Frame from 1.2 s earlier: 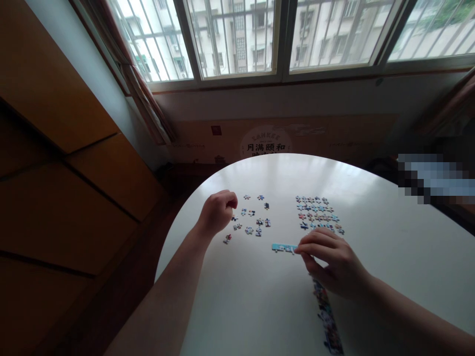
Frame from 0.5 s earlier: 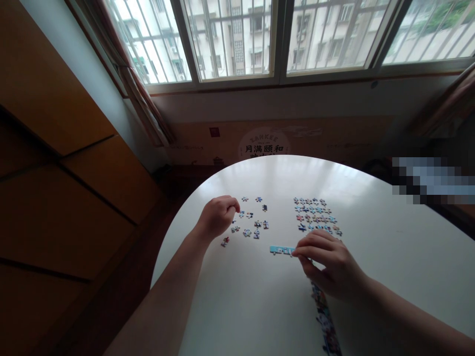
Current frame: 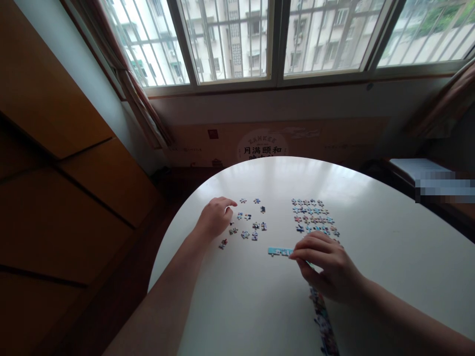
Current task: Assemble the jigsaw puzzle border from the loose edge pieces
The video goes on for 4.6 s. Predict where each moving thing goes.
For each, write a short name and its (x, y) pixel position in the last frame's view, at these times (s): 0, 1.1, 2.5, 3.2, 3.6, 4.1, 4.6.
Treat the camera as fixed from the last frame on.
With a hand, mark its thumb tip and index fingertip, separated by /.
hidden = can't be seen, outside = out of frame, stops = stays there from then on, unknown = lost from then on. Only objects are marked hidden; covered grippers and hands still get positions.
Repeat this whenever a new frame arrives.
left hand: (228, 209)/(238, 207) (221, 209)/(231, 206) (237, 213)/(241, 211) (232, 212)/(232, 215) (238, 213)/(241, 213) (243, 216)/(246, 214) (247, 215)/(250, 215)

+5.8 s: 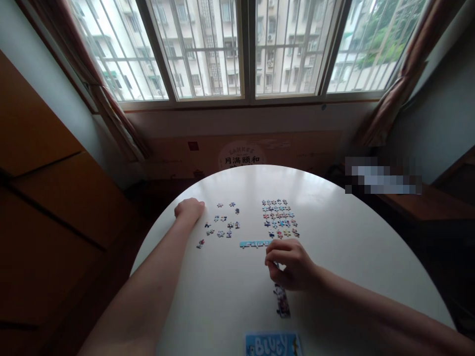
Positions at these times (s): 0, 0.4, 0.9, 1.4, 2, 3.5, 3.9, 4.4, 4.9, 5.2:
left hand: (202, 204)/(197, 208) (202, 203)/(198, 207) (204, 199)/(202, 201) (201, 201)/(204, 197) (197, 199)/(201, 196) (206, 202)/(211, 204) (212, 213)/(215, 216) (212, 222)/(217, 220) (215, 225)/(215, 221) (216, 221)/(211, 218)
right hand: (275, 265)/(272, 272) (277, 252)/(274, 262) (288, 240)/(284, 250) (287, 248)/(284, 260) (287, 250)/(284, 262) (284, 247)/(281, 257) (280, 245)/(278, 255) stops

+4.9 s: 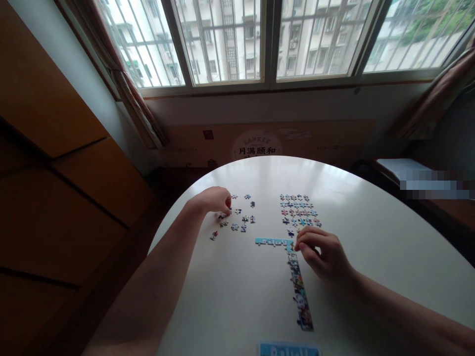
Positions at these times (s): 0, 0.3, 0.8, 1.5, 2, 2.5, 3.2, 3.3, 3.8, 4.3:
light blue and white puzzle piece: (229, 212) (230, 206) (263, 231) (263, 237) (262, 241) (266, 245) (265, 248) (265, 249) (261, 247) (262, 246)
left hand: (228, 215)/(228, 211) (230, 211)/(225, 207) (264, 234)/(263, 228) (263, 236)/(264, 228) (258, 234)/(261, 231) (255, 229)/(259, 228) (251, 233)/(258, 233) (251, 234)/(260, 233) (257, 239)/(262, 240) (257, 240)/(263, 243)
right hand: (302, 244)/(299, 256) (302, 244)/(300, 256) (296, 247)/(286, 249) (270, 237)/(266, 240) (271, 243)/(265, 248) (274, 244)/(268, 250) (273, 248)/(268, 253) stops

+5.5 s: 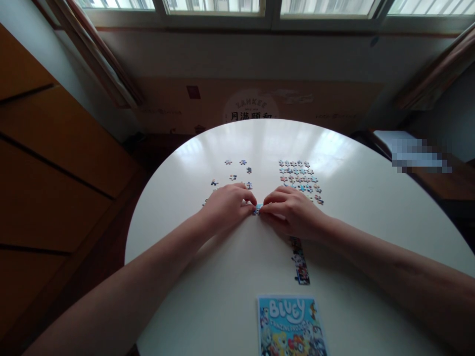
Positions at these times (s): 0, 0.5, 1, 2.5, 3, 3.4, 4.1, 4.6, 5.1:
left hand: (253, 206)/(256, 208) (252, 206)/(255, 209) (253, 206)/(256, 209) (245, 182)/(244, 183) (197, 149)/(197, 149) (196, 167)/(198, 157) (212, 177)/(217, 177) (241, 197)/(240, 195) (238, 199)/(244, 197)
right hand: (265, 215)/(259, 217) (264, 214)/(258, 215) (265, 214)/(260, 216) (271, 205)/(263, 207) (280, 205)/(272, 208) (279, 202)/(271, 204) (279, 201)/(271, 202) stops

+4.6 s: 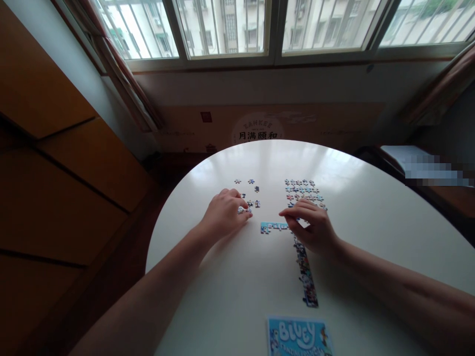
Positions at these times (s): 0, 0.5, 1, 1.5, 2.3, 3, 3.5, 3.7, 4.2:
left hand: (251, 214)/(250, 212) (248, 216)/(254, 214) (241, 207)/(250, 204) (225, 186)/(230, 181) (214, 185)/(219, 182) (242, 173)/(241, 172) unknown

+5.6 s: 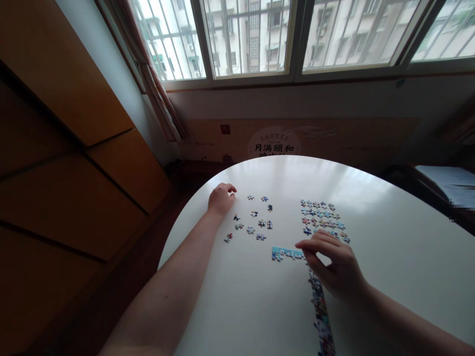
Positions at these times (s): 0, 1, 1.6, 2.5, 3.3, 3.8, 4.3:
pale blue patterned puzzle piece: (251, 230) (251, 230) (251, 230) (254, 230) (263, 228) (271, 238) (281, 245)
left hand: (230, 195)/(235, 193) (235, 194)/(236, 200) (252, 221)/(241, 223) (253, 233)/(251, 223) (260, 234)/(259, 230) (267, 242)/(268, 240) (278, 251)/(275, 245)
right hand: (305, 249)/(296, 250) (304, 245)/(296, 247) (306, 239)/(297, 242) (323, 235)/(312, 233) (317, 239)/(306, 240) (312, 234)/(302, 235) (313, 231)/(303, 231)

